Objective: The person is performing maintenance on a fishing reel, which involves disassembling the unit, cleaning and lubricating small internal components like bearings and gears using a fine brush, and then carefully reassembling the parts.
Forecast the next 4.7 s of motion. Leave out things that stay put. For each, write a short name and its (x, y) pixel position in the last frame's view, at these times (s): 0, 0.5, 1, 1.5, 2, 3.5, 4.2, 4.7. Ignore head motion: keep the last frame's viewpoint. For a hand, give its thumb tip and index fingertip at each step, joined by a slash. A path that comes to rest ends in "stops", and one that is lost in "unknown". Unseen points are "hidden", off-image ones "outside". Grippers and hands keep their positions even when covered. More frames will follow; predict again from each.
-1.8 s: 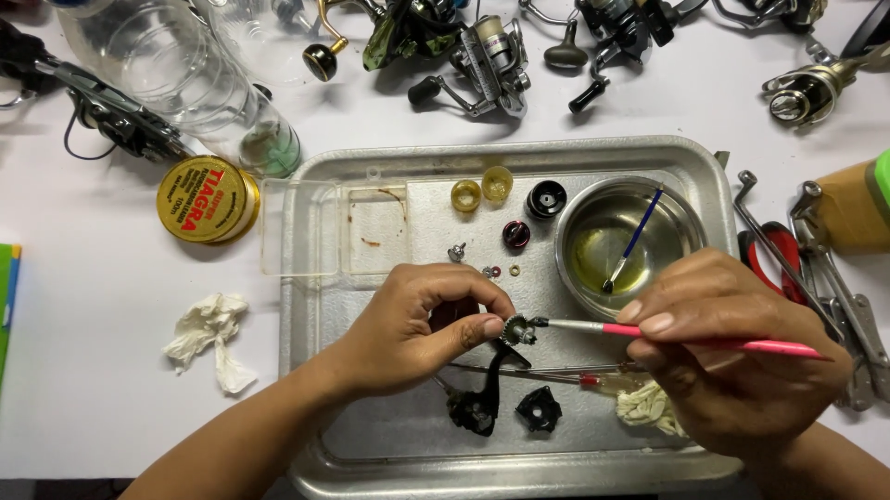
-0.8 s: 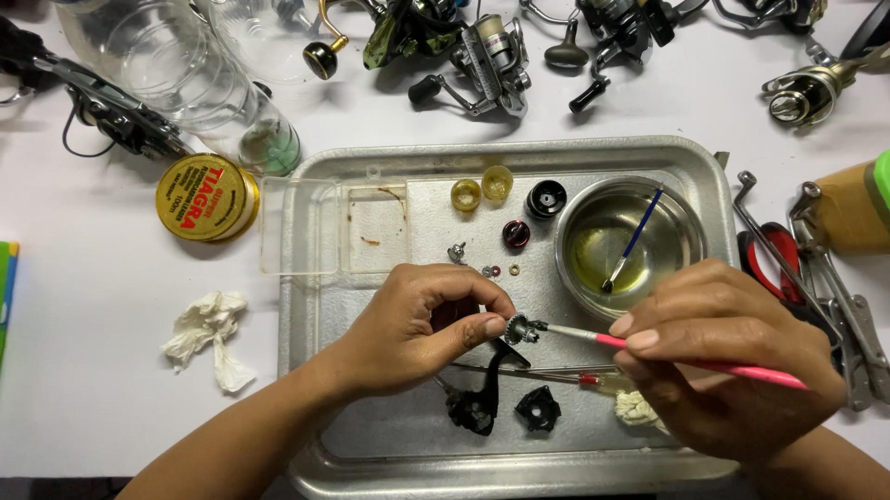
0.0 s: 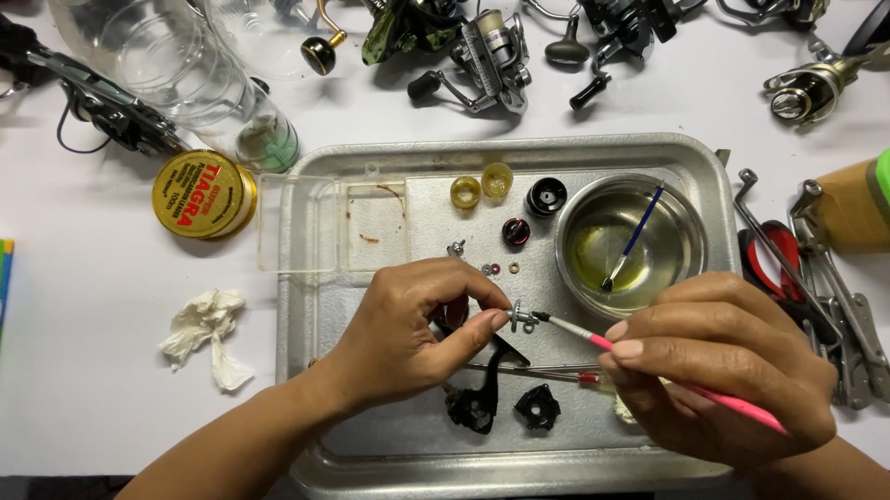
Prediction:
pink-handled fine brush: (658, 369) (651, 359) (667, 320) (678, 341) (652, 354) (658, 372) (613, 398) (606, 395)
small metal drive gear: (519, 317) (518, 319) (522, 323) (518, 318) (519, 319) (499, 317) (492, 304) (494, 301)
left hand: (505, 317)/(506, 310) (509, 321)/(509, 312) (510, 324)/(515, 316) (508, 318)/(504, 312) (508, 318)/(503, 315) (484, 305)/(493, 305) (476, 293)/(482, 296) (480, 293)/(486, 294)
right hand: (611, 358)/(621, 348) (603, 349)/(615, 343) (610, 313)/(628, 307) (624, 330)/(640, 327) (596, 346)/(615, 341) (617, 376)/(654, 371) (565, 391)/(602, 376) (560, 385)/(595, 379)

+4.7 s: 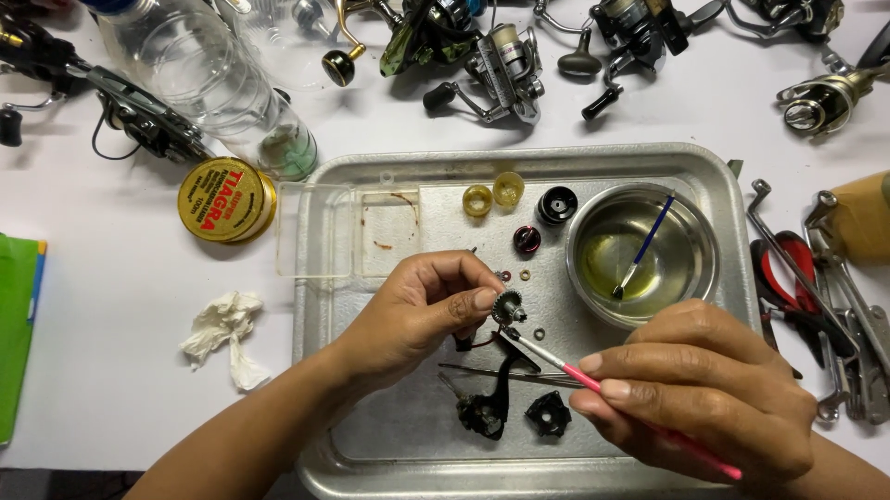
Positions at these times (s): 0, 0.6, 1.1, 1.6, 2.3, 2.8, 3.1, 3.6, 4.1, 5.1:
pink-handled fine brush: (619, 400) (622, 396) (642, 402) (641, 387) (644, 373) (654, 374) (654, 374) (645, 377) (635, 386) (632, 380)
small metal drive gear: (508, 307) (511, 311) (510, 313) (515, 318) (517, 323) (516, 326) (516, 327) (515, 323) stops
left hand: (495, 299)/(500, 300) (498, 302)/(503, 303) (500, 303)/(503, 307) (504, 309)/(501, 317) (505, 312)/(505, 318) (506, 312)/(507, 320) (505, 315)/(510, 321) (502, 311)/(508, 316) stops
right hand: (573, 390)/(608, 383) (576, 390)/(610, 377) (596, 394)/(637, 388) (600, 385)/(627, 380) (598, 367)/(618, 358) (611, 368)/(636, 369) (606, 369)/(636, 366) (594, 364)/(618, 368) (587, 375)/(607, 372) (578, 369)/(607, 367)

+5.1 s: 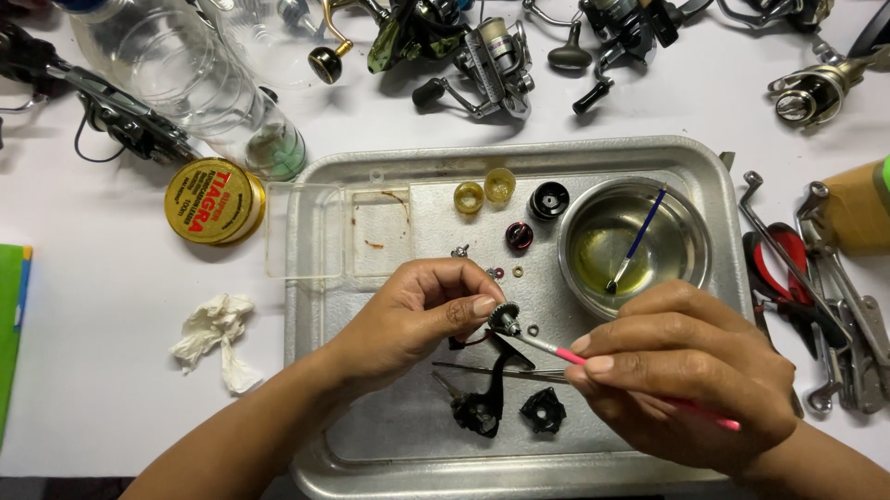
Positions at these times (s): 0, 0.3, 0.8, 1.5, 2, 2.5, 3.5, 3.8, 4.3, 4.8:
pink-handled fine brush: (622, 376) (628, 378) (643, 350) (647, 340) (657, 343) (661, 343) (658, 346) (655, 351) (631, 374) (644, 384)
small metal drive gear: (503, 318) (504, 318) (502, 318) (503, 323) (507, 328) stops
left hand: (494, 306)/(502, 309) (494, 306)/(502, 309) (489, 305)/(501, 311) (492, 307)/(500, 315) (497, 311)/(502, 322) (503, 322)/(508, 332) (503, 322)/(503, 332) stops
right hand: (568, 367)/(596, 364) (578, 371)/(609, 365) (592, 342)/(618, 341) (599, 332)/(622, 334) (613, 333)/(639, 332) (613, 334)/(640, 336) (614, 340)/(645, 335) (611, 351)/(651, 340) (577, 369)/(610, 364) (595, 375)/(625, 368)

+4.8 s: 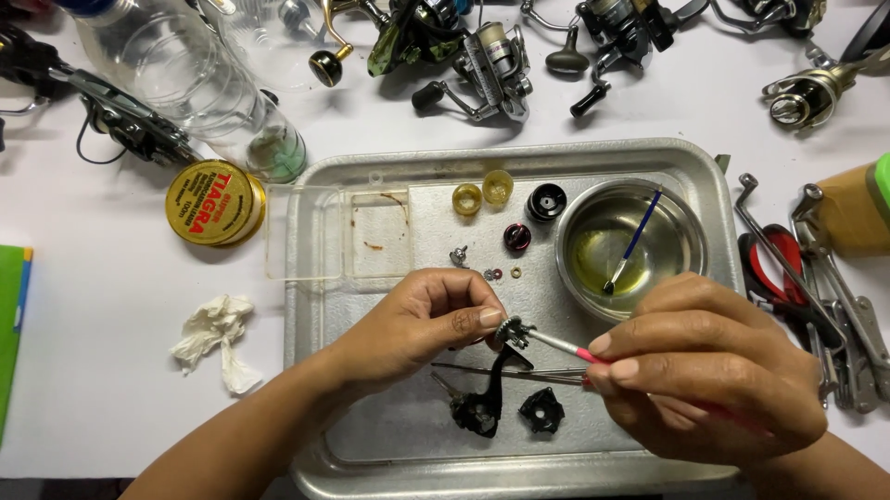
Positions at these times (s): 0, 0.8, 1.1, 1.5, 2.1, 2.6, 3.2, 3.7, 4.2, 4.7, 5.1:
pink-handled fine brush: (640, 382) (652, 370) (647, 382) (632, 369) (618, 389) (634, 385) (639, 383) (633, 377) (650, 368) (654, 346) (659, 361)
right hand: (592, 373)/(621, 366) (599, 353)/(625, 353) (590, 372)/(618, 369) (587, 360)/(608, 359) (569, 382)/(580, 377) (587, 380)/(613, 380) (592, 373)/(619, 374) (586, 370)/(605, 366) (595, 353)/(633, 358) (607, 331)/(636, 334) (609, 344)/(644, 349)

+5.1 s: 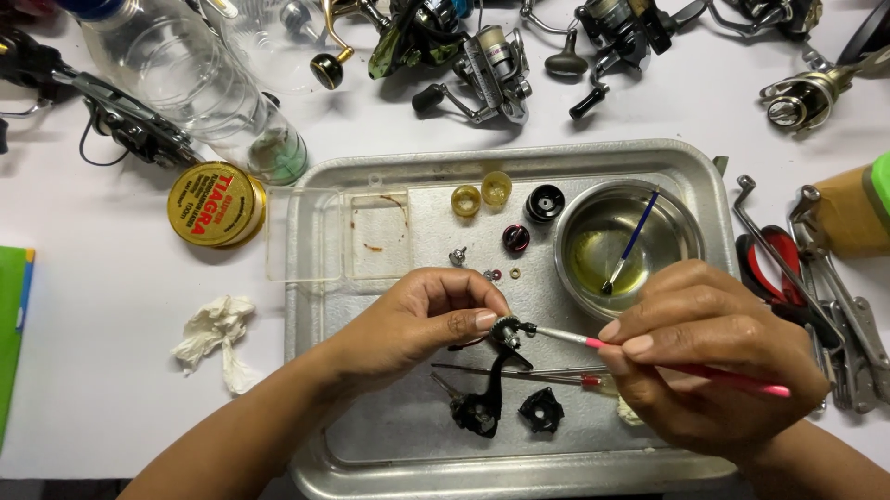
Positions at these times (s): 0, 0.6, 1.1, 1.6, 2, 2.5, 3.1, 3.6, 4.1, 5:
pink-handled fine brush: (654, 358) (641, 369) (634, 374) (628, 377) (642, 361) (651, 362) (646, 330) (675, 272) (640, 145) (418, 203)
small metal drive gear: (505, 331) (501, 321) (503, 321) (504, 323) (504, 324) (510, 333) (512, 337) (510, 337) (335, 219) (368, 299)
left hand: (496, 319)/(507, 322) (491, 314)/(497, 311) (493, 315)/(497, 313) (494, 314)/(499, 314) (493, 317)/(499, 317) (502, 325)/(505, 325) (504, 331)/(507, 330) (499, 328)/(505, 327) (315, 230)/(329, 216) (349, 298)/(362, 291)
right hand: (606, 342)/(640, 346) (594, 358)/(618, 358) (581, 360)/(607, 364) (574, 369)/(596, 369) (586, 350)/(616, 349) (593, 356)/(630, 353) (601, 335)/(622, 326) (654, 278)/(674, 268) (616, 188)/(602, 113) (422, 213)/(422, 201)

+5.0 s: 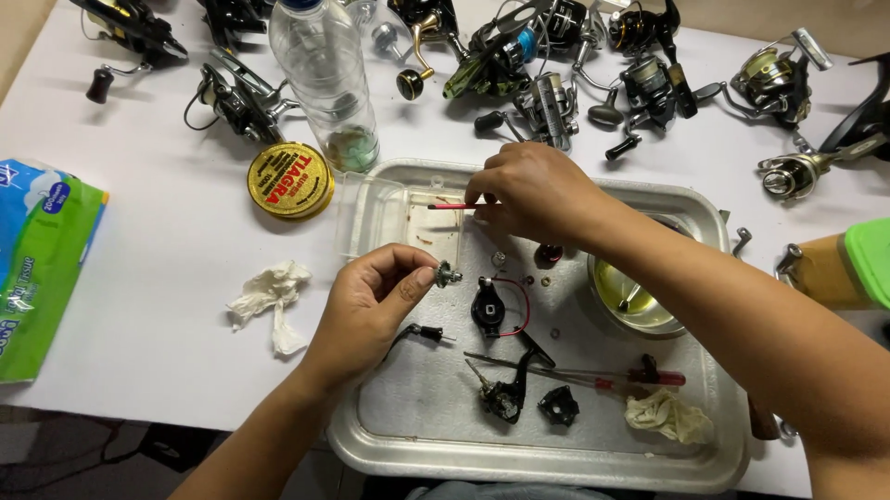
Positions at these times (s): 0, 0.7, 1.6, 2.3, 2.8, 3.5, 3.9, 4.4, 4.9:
small metal drive gear: (445, 274) (457, 279) (509, 315) hidden hidden (679, 403) (678, 407) (662, 404) (650, 399)
black reel body housing: (508, 393) (508, 393) (508, 393) (508, 393) (508, 393) (508, 393) (508, 393) (506, 395) (533, 409)
left hand: (431, 269)/(439, 267) (446, 278)/(451, 274) (501, 311)/(499, 308) (563, 322)/(545, 325) (583, 327)/(555, 335) (506, 436)/(508, 373) (505, 419)/(497, 391) (502, 429)/(498, 381) (536, 441)/(527, 398)
right hand: (481, 215)/(484, 204) (489, 210)/(486, 196) (573, 323)/(567, 309) (554, 333)/(566, 336) (561, 340)/(581, 341) (705, 405)/(673, 374) (704, 406)/(673, 386) (688, 403)/(659, 388) (677, 401)/(650, 386)

